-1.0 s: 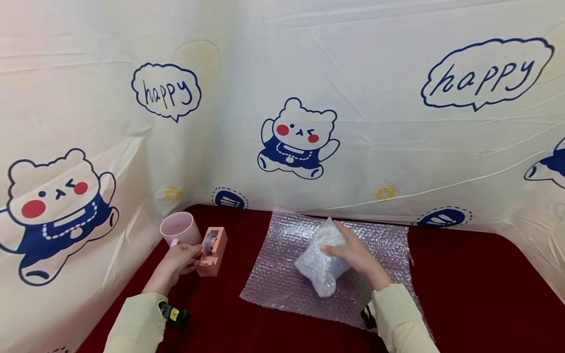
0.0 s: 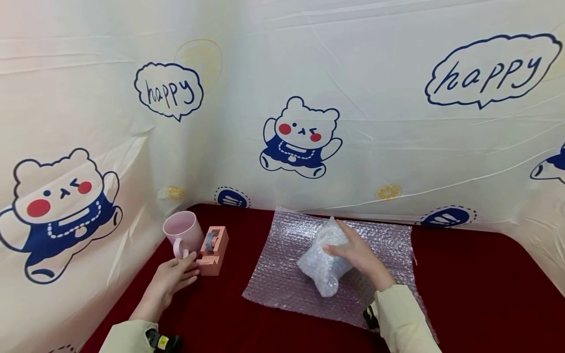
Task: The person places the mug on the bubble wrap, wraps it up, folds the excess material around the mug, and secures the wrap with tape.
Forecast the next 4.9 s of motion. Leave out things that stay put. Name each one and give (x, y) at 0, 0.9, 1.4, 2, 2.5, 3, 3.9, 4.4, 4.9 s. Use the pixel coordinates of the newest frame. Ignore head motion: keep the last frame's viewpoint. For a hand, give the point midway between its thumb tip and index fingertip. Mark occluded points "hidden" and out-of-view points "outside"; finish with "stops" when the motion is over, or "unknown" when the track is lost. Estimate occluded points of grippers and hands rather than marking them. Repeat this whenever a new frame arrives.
left hand: (185, 258) (184, 266) (173, 279) (168, 269) (179, 278) (178, 276) (178, 273) stops

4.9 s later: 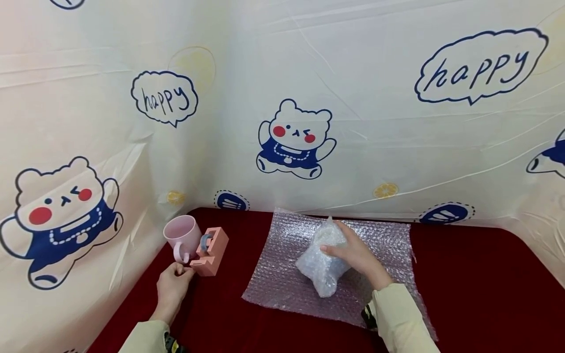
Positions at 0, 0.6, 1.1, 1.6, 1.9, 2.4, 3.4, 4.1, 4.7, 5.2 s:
strip of clear tape: (188, 268) (193, 275) (195, 276) (251, 248) (289, 238) (322, 228) (325, 226) (329, 226) stops
left hand: (177, 275) (184, 282) (186, 283) (240, 259) (280, 249) (315, 241) (314, 244) stops

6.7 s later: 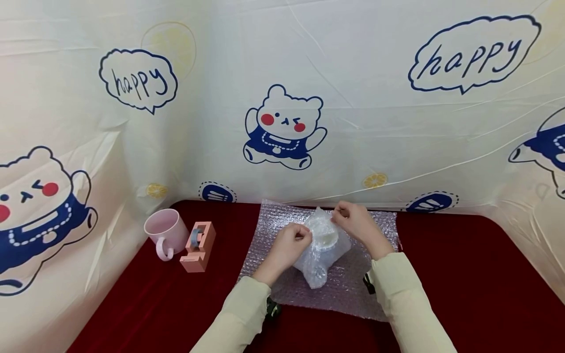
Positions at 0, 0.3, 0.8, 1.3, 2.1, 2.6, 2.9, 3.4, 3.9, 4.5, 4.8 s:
left hand: (303, 239) (303, 240) (303, 240) (304, 241) (301, 241) (300, 237) (296, 240) (299, 230) (307, 229) stops

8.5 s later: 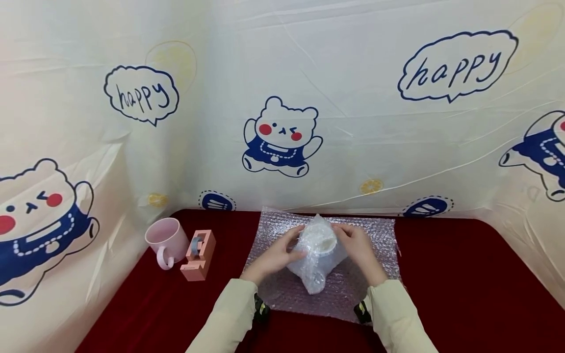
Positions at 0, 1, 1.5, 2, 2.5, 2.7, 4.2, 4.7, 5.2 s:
bubble-wrapped mug: (316, 253) (315, 253) (315, 254) (320, 249) (349, 247) (368, 248) (456, 268) stops
right hand: (326, 226) (332, 247) (333, 244) (339, 237) (367, 231) (383, 229) unknown

